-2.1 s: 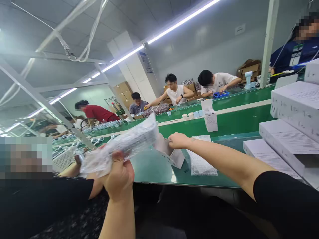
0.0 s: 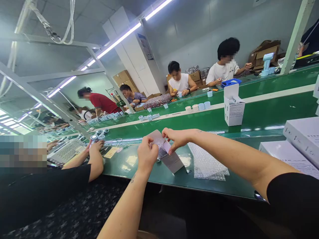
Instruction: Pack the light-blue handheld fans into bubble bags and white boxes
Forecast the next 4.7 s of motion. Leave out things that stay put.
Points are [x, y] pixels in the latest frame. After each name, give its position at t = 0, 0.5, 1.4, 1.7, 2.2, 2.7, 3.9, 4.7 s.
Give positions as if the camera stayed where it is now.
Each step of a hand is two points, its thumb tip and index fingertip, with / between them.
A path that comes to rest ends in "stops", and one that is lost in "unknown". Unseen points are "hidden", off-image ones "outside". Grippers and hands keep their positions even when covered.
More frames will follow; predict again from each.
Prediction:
light-blue fan in bubble bag: [161, 149] [165, 146] [172, 112] hidden hidden hidden hidden hidden
white box: [170, 158] [171, 158] [174, 120] [179, 120] [185, 117] stops
light-blue handheld fan: hidden hidden [154, 150] [154, 149] [167, 135] [251, 172] [231, 186] [200, 166]
bubble bag: hidden hidden hidden hidden hidden [202, 150] [194, 155] [178, 154]
left hand: [154, 146]/[156, 142] [160, 148]/[160, 147] unknown
right hand: [170, 156]/[162, 141] [174, 154]/[167, 150] [174, 123]/[173, 103] [179, 122]/[180, 105] [177, 123]/[178, 125] [249, 161]/[242, 162] [223, 170]/[223, 168] [196, 159]/[198, 161]

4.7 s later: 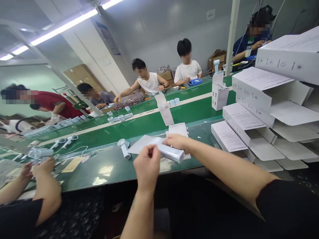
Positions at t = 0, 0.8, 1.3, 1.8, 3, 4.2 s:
light-blue handheld fan: [167, 151] [158, 145] [147, 144] [178, 112] [202, 126] [134, 113]
bubble bag: [147, 145] [152, 142] [138, 143] [169, 114] [200, 123] [133, 112]
white box: hidden hidden [212, 155] [203, 143] [226, 141] [132, 120]
left hand: [157, 148]/[157, 147] [150, 139]/[145, 138] [139, 141]/[135, 142] [178, 121]/[171, 116] [202, 137]/[195, 139] [126, 154]/[124, 159]
right hand: [164, 146]/[166, 148] [156, 130]/[158, 130] [207, 137]/[207, 140] [196, 125]/[193, 126] [204, 133]/[200, 127] [138, 125]/[139, 115]

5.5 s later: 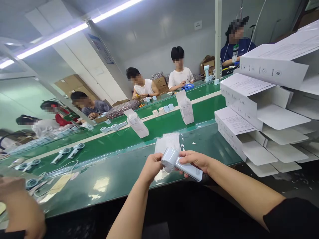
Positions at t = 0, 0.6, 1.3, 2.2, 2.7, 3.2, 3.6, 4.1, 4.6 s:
light-blue handheld fan: [181, 165] [186, 164] [185, 164] [131, 154] [134, 150] [178, 135] [184, 124] [192, 114] [194, 121]
bubble bag: [163, 149] [166, 138] [156, 157] [116, 150] [120, 149] [170, 134] [179, 122] [186, 112] [186, 121]
white box: hidden hidden hidden hidden [213, 107] [186, 140] [187, 138] [187, 140] [175, 134]
left hand: [166, 161]/[165, 163] [163, 160]/[166, 160] [170, 156]/[173, 153] [126, 142]/[117, 143] [123, 143]/[117, 141] [164, 137]/[160, 128] [170, 125]/[178, 118] [185, 108]/[182, 105] [178, 118]/[184, 118]
right hand: [180, 163]/[174, 161] [181, 157]/[181, 154] [174, 156]/[175, 157] [173, 129]/[160, 122] [227, 86]/[233, 92] [188, 129]/[188, 133] [188, 127]/[190, 132] [190, 139]/[187, 120] unknown

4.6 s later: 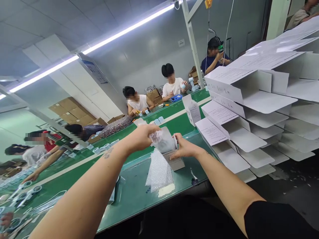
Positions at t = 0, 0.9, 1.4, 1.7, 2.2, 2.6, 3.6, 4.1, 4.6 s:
light-blue handheld fan: [165, 142] [134, 134] hidden hidden hidden hidden hidden hidden hidden
bubble bag: [163, 140] [134, 133] hidden hidden hidden hidden hidden hidden hidden
white box: [166, 147] [148, 138] [130, 142] stops
light-blue handheld fan: [108, 190] [108, 190] [111, 188] [109, 187] [151, 155] [170, 190] [173, 182] [177, 183] [154, 157]
bubble bag: hidden hidden hidden hidden [154, 174] [156, 165] [156, 153] [152, 174] [146, 165]
left hand: [154, 139]/[160, 137] [100, 180]/[103, 183] [115, 195]/[112, 196] [107, 192]/[110, 193] [151, 184]/[153, 174] [156, 183]/[158, 185] [151, 178]/[152, 177] [162, 177]/[165, 173] [139, 161]/[142, 160]

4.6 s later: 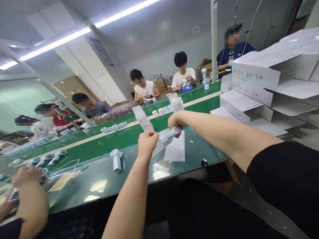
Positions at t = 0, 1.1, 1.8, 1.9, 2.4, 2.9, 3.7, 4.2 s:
light-blue handheld fan: [168, 136] [158, 152] [127, 140] [144, 139] [154, 138] [154, 147] hidden hidden
bubble bag: [162, 141] [150, 146] [115, 146] [139, 142] [152, 137] [153, 146] hidden hidden
white box: hidden hidden [163, 156] [163, 158] [165, 154] [159, 155] [126, 126] [116, 132]
light-blue handheld fan: [117, 159] [117, 159] [117, 159] [117, 159] [117, 159] [117, 159] [115, 162] [107, 161]
left hand: [156, 137]/[158, 136] [145, 135]/[143, 136] [116, 146]/[104, 143] [136, 143]/[128, 140] [153, 141]/[150, 137] [158, 153]/[152, 153] [120, 169]/[118, 175] [111, 163]/[113, 169]

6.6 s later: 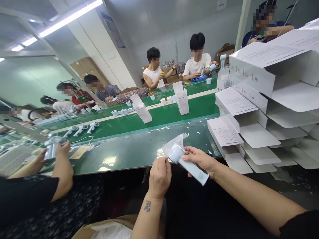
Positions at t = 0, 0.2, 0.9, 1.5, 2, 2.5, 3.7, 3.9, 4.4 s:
light-blue handheld fan: [188, 165] [188, 164] [191, 176] [192, 172] [190, 169] [186, 167] [153, 151] [151, 160] [142, 159]
bubble bag: [172, 146] [170, 147] [168, 152] [173, 153] [173, 150] [164, 155] [142, 145] [140, 157] [133, 155]
white box: [225, 136] [225, 136] [225, 136] [225, 136] [225, 136] [225, 136] [225, 136] [225, 136] [205, 126]
left hand: [166, 162]/[169, 160] [168, 163]/[170, 162] [168, 157]/[170, 159] [166, 168]/[169, 168] [167, 164]/[167, 163] [180, 172]/[184, 166] [152, 145]/[141, 134] [142, 149]/[140, 148] [132, 150]/[127, 146]
right hand: [181, 156]/[181, 151] [182, 158]/[181, 150] [183, 174]/[180, 150] [185, 163]/[181, 157] [184, 160]/[181, 157] [179, 156]/[181, 154] [146, 130]/[151, 129] [194, 154]/[199, 153] [205, 140]/[202, 140]

